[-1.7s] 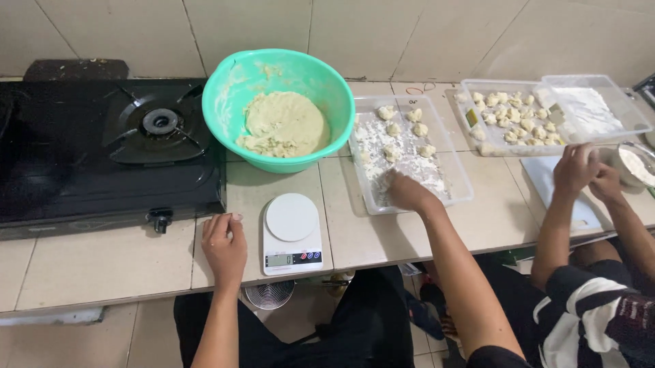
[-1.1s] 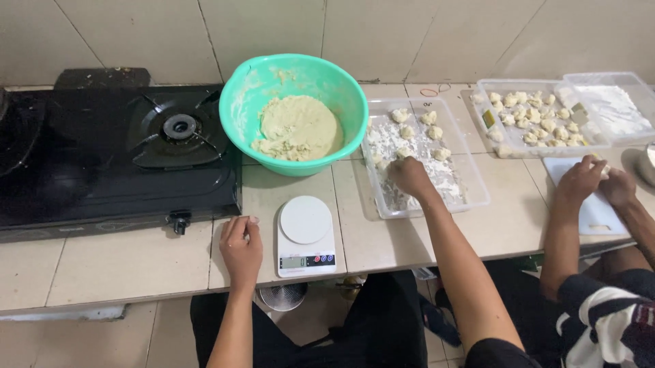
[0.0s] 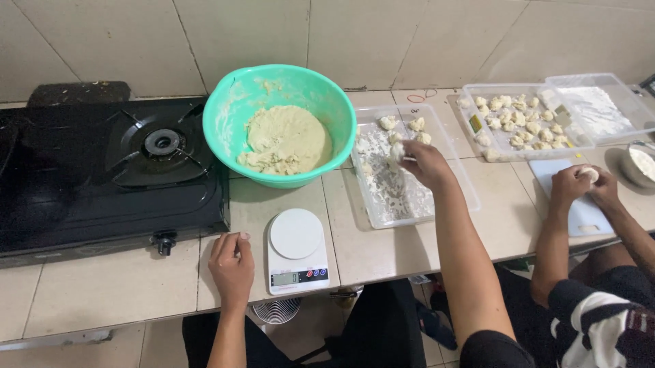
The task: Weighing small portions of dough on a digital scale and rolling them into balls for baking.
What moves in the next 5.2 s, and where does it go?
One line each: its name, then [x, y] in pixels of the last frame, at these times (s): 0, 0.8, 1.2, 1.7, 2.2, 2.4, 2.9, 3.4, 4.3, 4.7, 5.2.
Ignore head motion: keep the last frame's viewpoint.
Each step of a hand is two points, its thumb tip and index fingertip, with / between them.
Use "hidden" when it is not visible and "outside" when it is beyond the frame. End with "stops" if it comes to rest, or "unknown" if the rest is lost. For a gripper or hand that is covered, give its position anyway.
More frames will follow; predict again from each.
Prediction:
dough ball: [396, 152] [366, 126] stops
left hand: [241, 238]/[248, 239] [239, 238]/[247, 244] [241, 239]/[247, 244] [241, 235]/[249, 241] [239, 228]/[245, 235] [247, 152]/[244, 155] [273, 134]/[249, 102] [265, 128]/[261, 121] [272, 126]/[250, 119] [257, 117]/[251, 118] [254, 89]/[251, 104]
right hand: [404, 146]/[400, 146] [386, 121]/[390, 113] [384, 126]/[388, 119] [340, 101]/[342, 96] [253, 163]/[242, 158] [249, 166]/[244, 161] [260, 124]/[261, 121] [260, 108]/[261, 108] [261, 69]/[259, 93] [259, 108]/[261, 107] [271, 68]/[277, 98]

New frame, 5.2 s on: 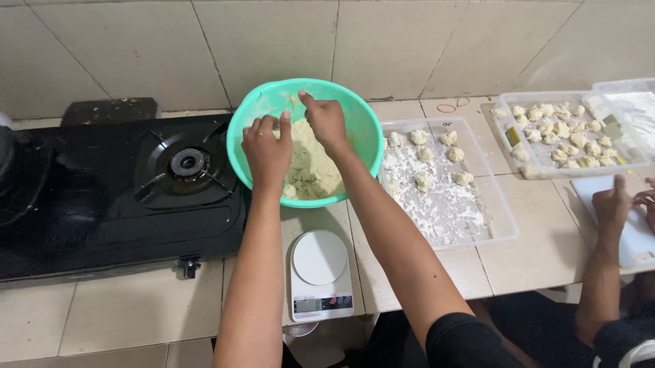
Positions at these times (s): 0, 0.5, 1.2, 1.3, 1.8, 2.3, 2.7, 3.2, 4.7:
dough ball: [282, 148] [282, 168] [332, 264] [329, 262] [319, 268] [319, 268] [319, 268] [318, 270] [316, 274]
left hand: [285, 115]/[280, 128] [278, 138]/[283, 139] [260, 241]/[276, 233] [264, 246]/[277, 244] [249, 268]/[257, 267] [252, 273]/[259, 271] [253, 274]/[260, 273] [311, 286]/[319, 263] [244, 275]/[249, 266]
right hand: [302, 90]/[306, 120] [327, 173]/[301, 148] [326, 280]/[331, 245] [326, 277]/[329, 248] [349, 256]/[351, 237] [369, 257]/[373, 249] [357, 265]/[359, 257] [325, 276]/[323, 264] [373, 263]/[365, 259]

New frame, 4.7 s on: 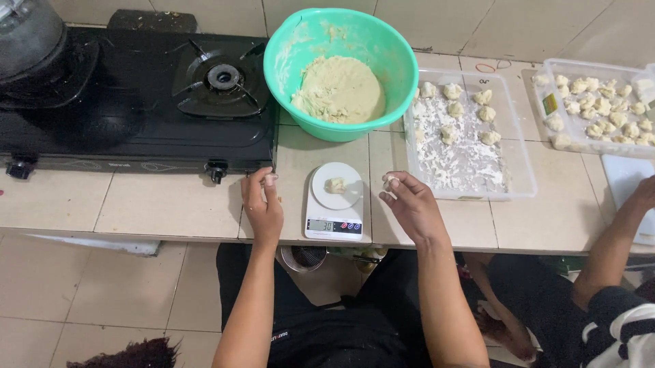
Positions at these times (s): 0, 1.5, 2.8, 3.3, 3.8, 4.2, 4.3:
dough ball: [335, 185] [341, 180] [441, 142] [426, 153] hidden hidden hidden
left hand: [267, 177]/[272, 171] [277, 179]/[282, 179] [277, 181]/[285, 183] [278, 183]/[285, 183] [278, 182]/[283, 180] stops
right hand: [390, 181]/[383, 177] [348, 171]/[347, 155] [446, 137]/[437, 135] [426, 161]/[420, 153] [347, 105]/[343, 88] [329, 106]/[322, 105] [331, 105]/[326, 105]

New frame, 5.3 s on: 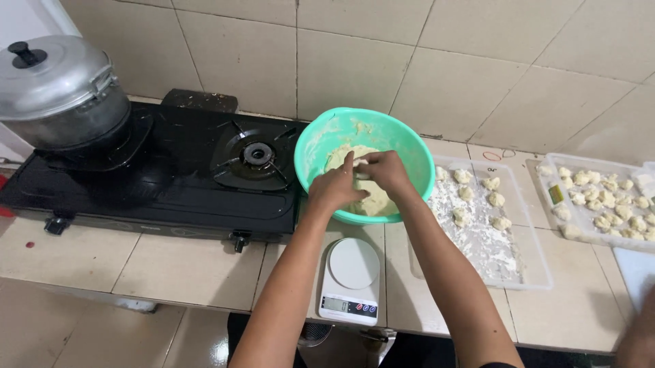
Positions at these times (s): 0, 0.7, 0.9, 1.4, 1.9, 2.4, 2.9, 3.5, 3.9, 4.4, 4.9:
dough ball: [360, 167] [364, 191] [377, 207] [331, 228] [363, 272] hidden hidden [374, 287] [355, 258] [357, 265] [357, 265]
left hand: [370, 192]/[349, 155] [359, 168]/[371, 162] [379, 186]/[388, 186] [326, 188]/[340, 222] [359, 222]/[358, 251] [335, 241]/[366, 219] [362, 260]/[380, 236] [288, 240]/[304, 239] [297, 251]/[304, 253] [292, 254]/[301, 257] [289, 254]/[299, 257]
right hand: [354, 165]/[355, 161] [373, 209]/[381, 162] [379, 221]/[391, 174] [378, 276]/[397, 218] [357, 287]/[391, 226] [370, 274]/[371, 234] [383, 298]/[383, 244] [354, 290]/[363, 269] [351, 259]/[356, 256] [397, 252]/[392, 241] [401, 263]/[405, 260]

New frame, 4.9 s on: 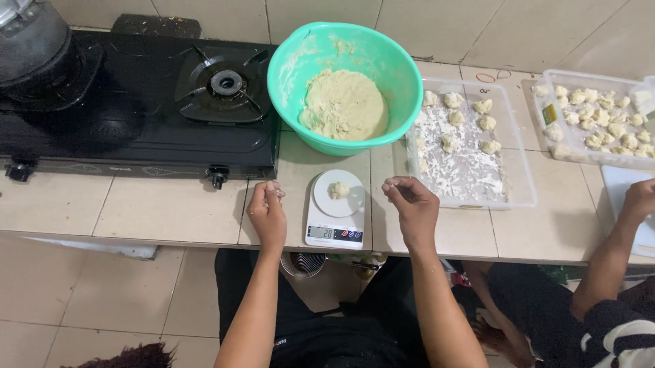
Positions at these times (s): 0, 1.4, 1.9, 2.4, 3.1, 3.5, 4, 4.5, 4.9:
dough ball: [338, 190] [452, 166] [448, 170] stops
dough ball: [455, 118] [455, 118] [455, 118] [455, 118] [427, 116] [428, 114] [435, 120] stops
right hand: [383, 186]/[388, 182] [456, 165]/[459, 161] [463, 134]/[467, 134] [453, 121]/[471, 107] [430, 124]/[425, 111] [429, 122]/[421, 108] [449, 119]/[438, 114] [435, 147]/[435, 140] [441, 159]/[451, 146]

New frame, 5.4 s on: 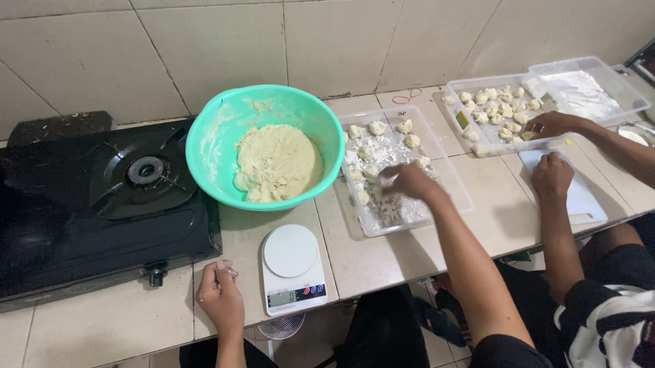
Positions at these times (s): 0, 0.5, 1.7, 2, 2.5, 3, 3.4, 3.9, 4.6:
dough ball: [423, 162] hidden [388, 166] [391, 168] [391, 168] [391, 168] [391, 168] [391, 168] hidden
right hand: [384, 190]/[379, 177] [410, 143]/[409, 138] [390, 176]/[391, 162] [407, 138]/[408, 132] [397, 130]/[394, 122] [397, 132]/[404, 123] [410, 135]/[409, 131] [391, 132]/[393, 132] [370, 156]/[365, 141]

